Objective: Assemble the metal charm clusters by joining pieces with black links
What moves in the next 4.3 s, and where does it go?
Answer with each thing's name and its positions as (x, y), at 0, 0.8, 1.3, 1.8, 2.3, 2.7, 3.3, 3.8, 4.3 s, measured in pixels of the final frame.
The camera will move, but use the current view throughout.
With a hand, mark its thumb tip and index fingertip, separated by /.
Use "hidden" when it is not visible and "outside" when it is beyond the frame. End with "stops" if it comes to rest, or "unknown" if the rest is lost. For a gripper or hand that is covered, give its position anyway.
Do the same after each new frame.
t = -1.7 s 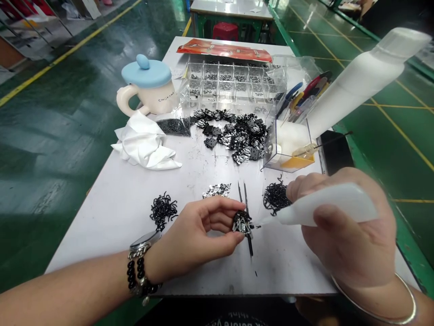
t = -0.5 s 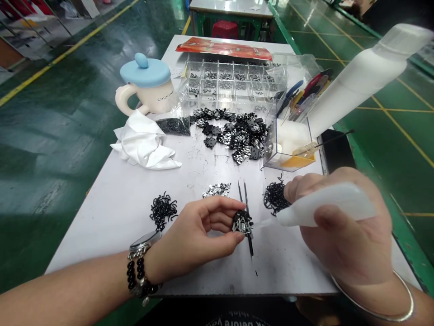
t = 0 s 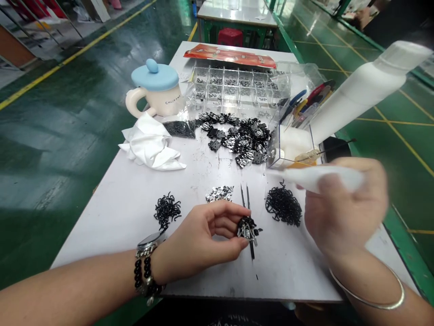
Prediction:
black and silver metal charm cluster: (248, 228) (265, 321) (259, 310) (245, 241) (235, 226) (240, 227) (239, 222) (242, 226) (245, 227)
small translucent glue bottle: (319, 178) (250, 167) stops
small silver metal piece: hidden hidden (221, 212) (253, 204) (252, 208) (251, 211) (249, 217) (251, 224) (251, 228)
left hand: (250, 246)/(252, 220) outside/(289, 318) outside/(278, 298) (245, 262)/(253, 221) (237, 241)/(250, 209) (240, 241)/(251, 211) (240, 237)/(247, 208) (242, 241)/(243, 211) (240, 242)/(247, 214)
right hand: (322, 174)/(330, 175) (225, 221)/(220, 224) (225, 209)/(224, 214) (258, 201)/(258, 207) (264, 215)/(247, 212) (263, 220)/(250, 211) (251, 226)/(252, 220) (250, 228)/(250, 222) (252, 233)/(253, 227)

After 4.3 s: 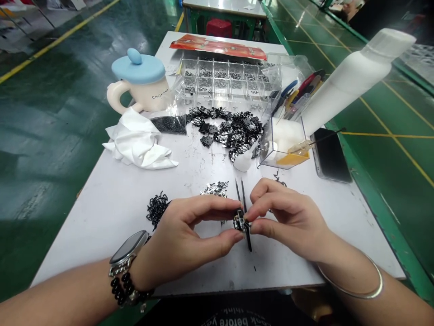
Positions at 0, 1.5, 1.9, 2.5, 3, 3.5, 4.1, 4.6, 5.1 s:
black and silver metal charm cluster: (240, 222) (242, 217) (240, 215) (242, 216) (241, 215) (241, 217) (241, 218) (240, 214) (240, 213)
left hand: (236, 237)/(242, 208) (240, 232)/(245, 203) (239, 228)/(243, 203) (240, 227)/(246, 204) (238, 227)/(243, 203) (240, 230)/(246, 206) (239, 233)/(243, 205) (241, 226)/(240, 202) (243, 224)/(239, 203)
right hand: (248, 227)/(249, 221) (248, 218)/(251, 218) (247, 218)/(250, 219) (253, 220)/(249, 217) (247, 215)/(246, 217) (251, 217)/(248, 218) (248, 219)/(246, 220) (246, 215)/(246, 219) (246, 213)/(247, 217)

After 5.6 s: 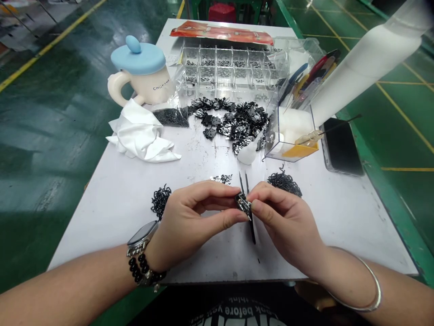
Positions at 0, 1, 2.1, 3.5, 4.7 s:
right hand: (251, 204)/(248, 205) (248, 207)/(248, 205) (251, 209)/(251, 207) (248, 210)/(254, 210) (251, 208)/(250, 214)

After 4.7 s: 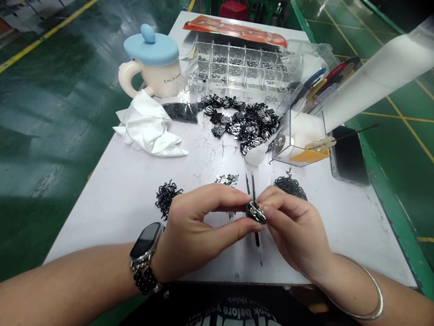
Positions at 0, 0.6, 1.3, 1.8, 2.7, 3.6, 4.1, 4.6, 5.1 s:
black and silver metal charm cluster: (256, 213) (256, 210) (257, 210) (258, 211) (266, 225) (267, 226) (263, 220) stops
left hand: (256, 228)/(256, 204) (258, 224)/(257, 200) (254, 218)/(257, 198) (255, 219)/(259, 198) (264, 242)/(275, 211) (265, 242)/(274, 214) (259, 235)/(265, 205) stops
right hand: (261, 210)/(261, 217) (261, 207)/(264, 217) (261, 209)/(269, 217) (263, 209)/(266, 215) (270, 232)/(275, 230) (271, 231)/(278, 230) (270, 221)/(267, 222) stops

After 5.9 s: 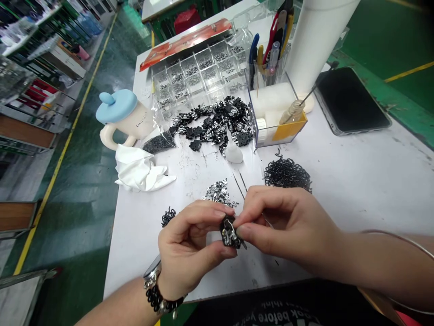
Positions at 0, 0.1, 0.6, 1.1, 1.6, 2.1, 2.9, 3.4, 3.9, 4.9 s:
black and silver metal charm cluster: (231, 233) (230, 234) (230, 235) (230, 234) (229, 226) (229, 225) (226, 226) (233, 232) (241, 223) (226, 217)
left hand: (236, 250)/(225, 220) (238, 255)/(225, 224) (240, 257)/(226, 226) (240, 255)/(227, 223) (232, 239)/(222, 215) (231, 237)/(221, 214) (232, 242)/(219, 218) (240, 248)/(232, 226) (240, 238)/(236, 218) (225, 224)/(221, 203)
right hand: (236, 235)/(237, 234) (236, 234)/(237, 234) (236, 235)/(239, 236) (238, 235)/(239, 237) (233, 221)/(237, 229) (233, 219)/(236, 228) (250, 236)/(233, 229) (249, 252)/(239, 240) (253, 243)/(243, 239) (249, 231)/(234, 227)

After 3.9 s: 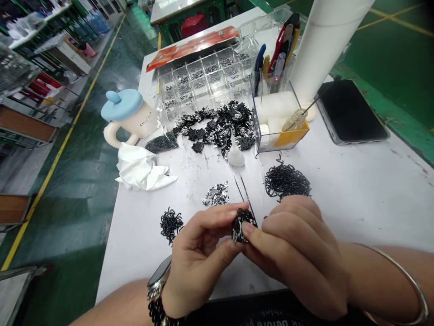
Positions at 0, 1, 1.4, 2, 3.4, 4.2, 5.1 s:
black and silver metal charm cluster: (243, 226) (228, 220) (224, 219) (226, 217) (224, 213) (224, 214) (215, 213)
left hand: (240, 242)/(239, 221) (226, 227)/(223, 206) (223, 225)/(213, 202) (228, 232)/(212, 210) (230, 225)/(212, 208) (227, 225)/(214, 210) (219, 221)/(210, 207)
right hand: (254, 247)/(244, 242) (250, 235)/(237, 230) (247, 217)/(243, 203) (230, 228)/(230, 211) (229, 220)/(229, 207) (230, 219)/(234, 204) (245, 221)/(228, 223)

